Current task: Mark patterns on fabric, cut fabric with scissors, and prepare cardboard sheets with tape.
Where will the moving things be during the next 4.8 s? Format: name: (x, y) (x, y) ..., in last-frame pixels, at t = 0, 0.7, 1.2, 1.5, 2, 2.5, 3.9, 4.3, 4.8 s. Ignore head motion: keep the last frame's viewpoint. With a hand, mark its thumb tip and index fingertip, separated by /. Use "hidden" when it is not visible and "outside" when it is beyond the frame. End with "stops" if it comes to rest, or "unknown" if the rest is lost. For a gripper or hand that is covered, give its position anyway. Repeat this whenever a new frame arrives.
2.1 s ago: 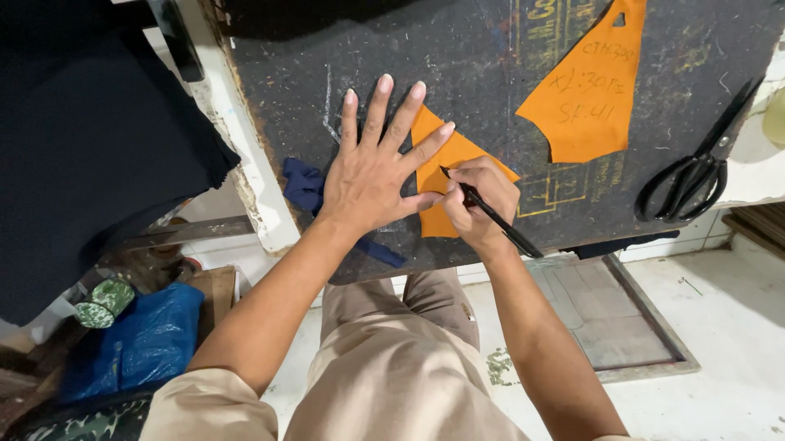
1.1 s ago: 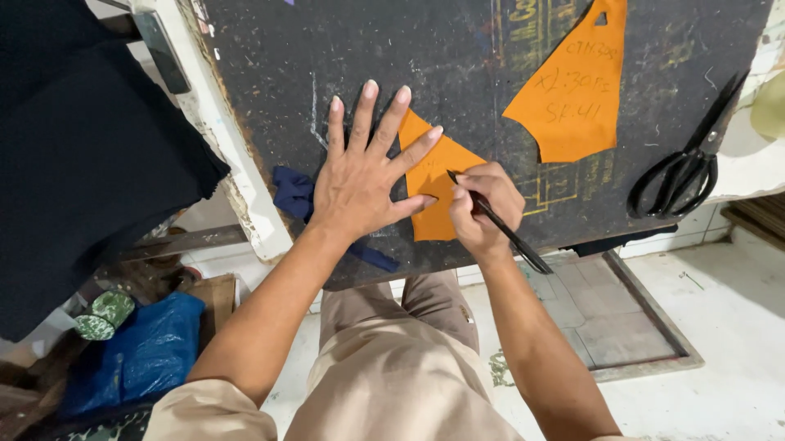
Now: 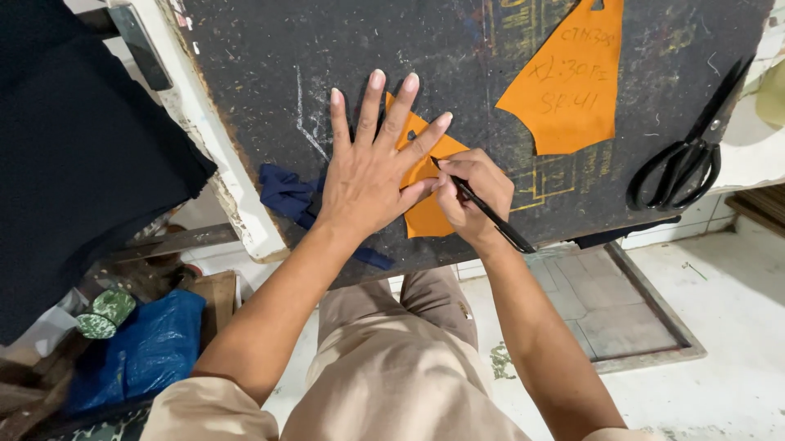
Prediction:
black pen: (482, 206) (491, 207) (493, 208) (495, 207) (502, 211) (487, 224) (478, 224) (476, 225) (497, 225)
left hand: (440, 184)/(451, 114) (438, 185)/(451, 114) (436, 185)/(451, 113) (437, 184)/(451, 113) (441, 182)/(452, 114) (437, 188)/(433, 105) (427, 211)/(439, 124) (426, 211)/(437, 121) (436, 201)/(439, 122)
right hand: (446, 173)/(445, 169) (454, 170)/(453, 167) (461, 174)/(457, 173) (463, 169)/(458, 164) (470, 174)/(471, 165) (458, 199)/(453, 189) (447, 195)/(444, 193) (450, 202)/(444, 195) (466, 202)/(460, 192)

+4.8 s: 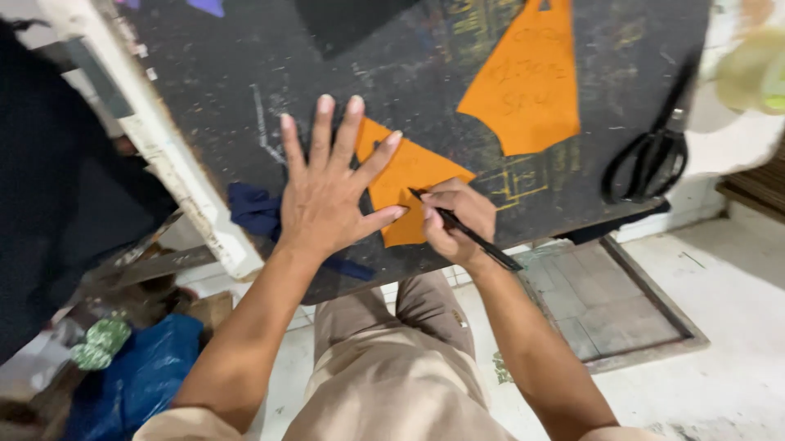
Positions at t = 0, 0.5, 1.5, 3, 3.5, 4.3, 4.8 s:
black pen: (465, 229) (456, 226) (466, 226) (474, 223) (481, 222) (467, 243) (450, 244)
right hand: (431, 209)/(427, 199) (423, 202)/(420, 199) (430, 197)/(429, 195) (441, 194)/(441, 192) (447, 192)/(446, 190) (439, 220)/(436, 210) (420, 224)/(416, 216)

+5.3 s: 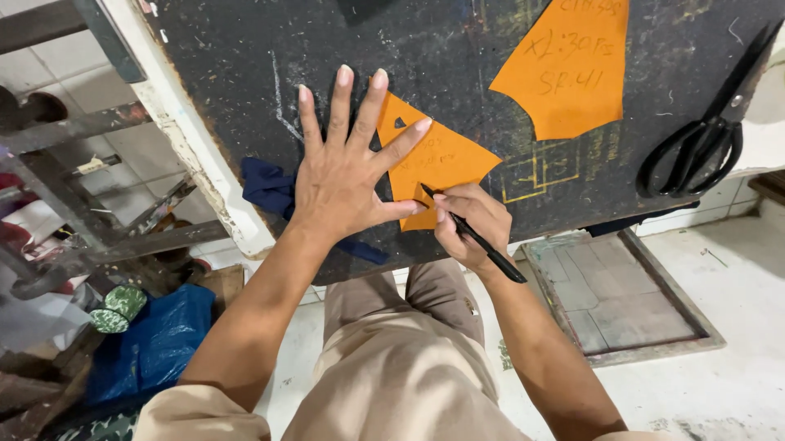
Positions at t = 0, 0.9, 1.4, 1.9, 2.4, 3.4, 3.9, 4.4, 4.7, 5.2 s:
black pen: (472, 233) (480, 231) (494, 230) (491, 228) (498, 230) (526, 223) (551, 188) (637, 120) stops
navy fabric strip: (270, 187) (270, 187) (270, 187) (270, 187) (270, 187) (270, 187) (270, 187) (270, 187) (301, 205) (321, 272)
left hand: (421, 212)/(432, 118) (421, 213)/(433, 118) (423, 212)/(432, 117) (422, 212)/(432, 118) (424, 213)/(432, 119) (435, 208)/(428, 119) (397, 160)/(369, 84) (355, 288)/(349, 260) (260, 215)/(228, 209) (279, 285)/(280, 287)
right hand: (440, 211)/(437, 204) (452, 205)/(449, 198) (462, 209)/(457, 197) (462, 202)/(457, 197) (466, 206)/(461, 199) (491, 204)/(479, 196) (503, 180)/(497, 174) (591, 147)/(605, 164) (612, 159)/(629, 171) (427, 307)/(409, 242)

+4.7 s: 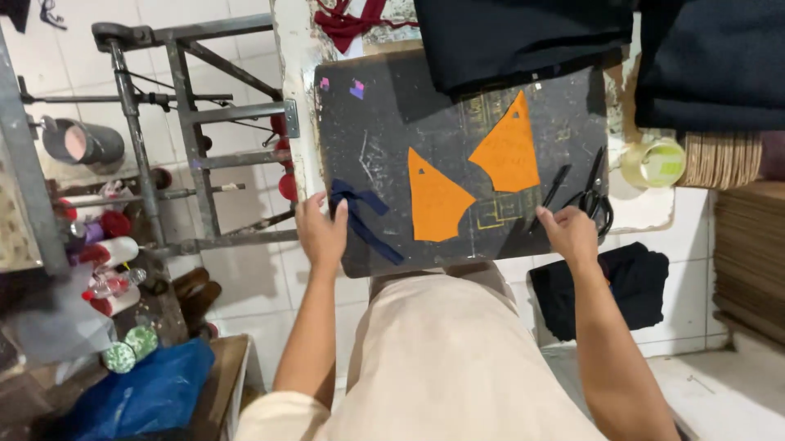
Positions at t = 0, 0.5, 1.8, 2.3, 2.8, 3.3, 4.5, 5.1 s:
navy fabric strip: (357, 212) (371, 227) (482, 298) (523, 302) (571, 280) (491, 205) (479, 233) (475, 222)
left hand: (340, 203)/(325, 196) (358, 211)/(358, 212) (287, 237)/(300, 244) (314, 233)/(315, 244) (371, 244)/(374, 247) (478, 214)/(479, 179) (412, 171)/(408, 173) (434, 194)/(434, 185)
right hand: (538, 209)/(553, 222) (429, 238)/(422, 201) (670, 372)/(665, 394) unknown

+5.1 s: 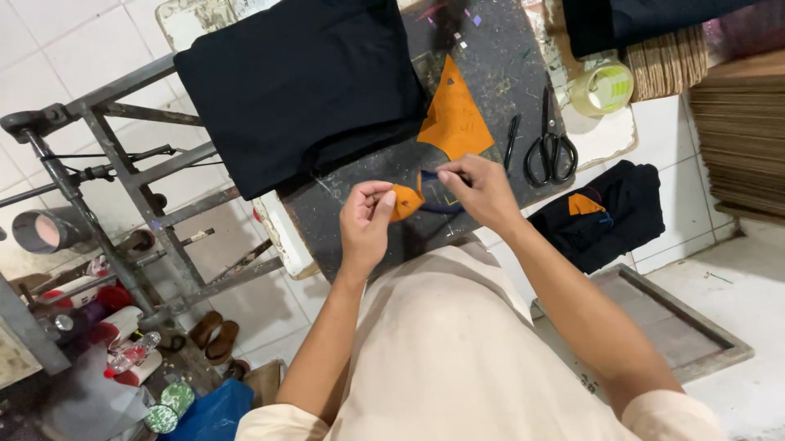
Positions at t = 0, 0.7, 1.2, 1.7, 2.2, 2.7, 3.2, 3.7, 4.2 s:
orange fabric piece: (404, 201) (406, 236) (399, 254) (400, 266) (406, 268) (420, 264) (411, 230) (408, 235) (400, 241)
navy fabric strip: (442, 206) (399, 208) (410, 228) (401, 214) (422, 218) (415, 230) (420, 234) (425, 235) (433, 225)
left hand: (390, 193)/(388, 185) (392, 218)/(393, 214) (386, 227)/(390, 223) (410, 249)/(411, 250) (413, 252)/(419, 233) (420, 258)/(420, 264) (413, 253)/(416, 254) (406, 252)/(414, 253) (392, 240)/(393, 244)
right hand: (441, 176)/(436, 173) (412, 226)/(412, 221) (400, 241)/(395, 229) (409, 238)/(408, 235) (458, 219)/(457, 220) (424, 247)/(416, 244) (424, 236)/(426, 238) (426, 250)/(422, 239) (444, 243)/(445, 231)

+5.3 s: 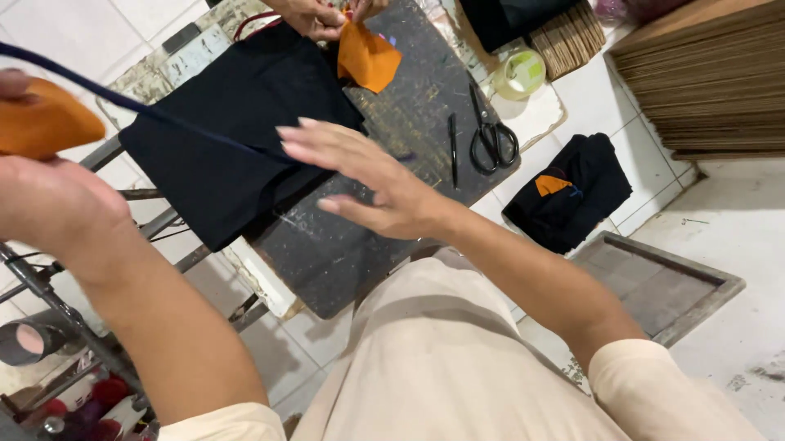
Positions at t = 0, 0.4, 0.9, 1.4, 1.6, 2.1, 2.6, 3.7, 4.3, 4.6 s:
black pen: (453, 149) (453, 149) (453, 149) (453, 149) (457, 150) hidden hidden (264, 291) (280, 296) (284, 288)
orange fabric piece: (47, 120) (240, 159) (248, 167) stops
navy fabric strip: (159, 114) (277, 128) (285, 132) stops
black scissors: (489, 132) (489, 132) (489, 131) (502, 214) (528, 221) (535, 139) (527, 124) stops
dark gray work board: (374, 135) (374, 135) (374, 135) (374, 135) (374, 135) (374, 135) (374, 160) (384, 154) (373, 169) (367, 169)
yellow striped notebook: hidden hidden hidden hidden hidden hidden hidden hidden (492, 314) (445, 227)
left hand: outside/(23, 98) (267, 154)/(249, 139) (355, 194)/(340, 176) (454, 197)/(446, 177) (466, 178)/(448, 163) (374, 242)/(369, 230) (308, 292)/(301, 303) (295, 290)/(288, 296) (311, 295)/(305, 305) (319, 302)/(306, 310)
right hand: (328, 202)/(298, 152) (521, 167)/(518, 155) (491, 158)/(501, 129) (497, 225)/(505, 201) (523, 242)/(531, 217) (544, 152)/(535, 125) (518, 177)/(522, 173) (387, 289)/(400, 264) (531, 364)/(508, 297) (470, 297)/(476, 236)

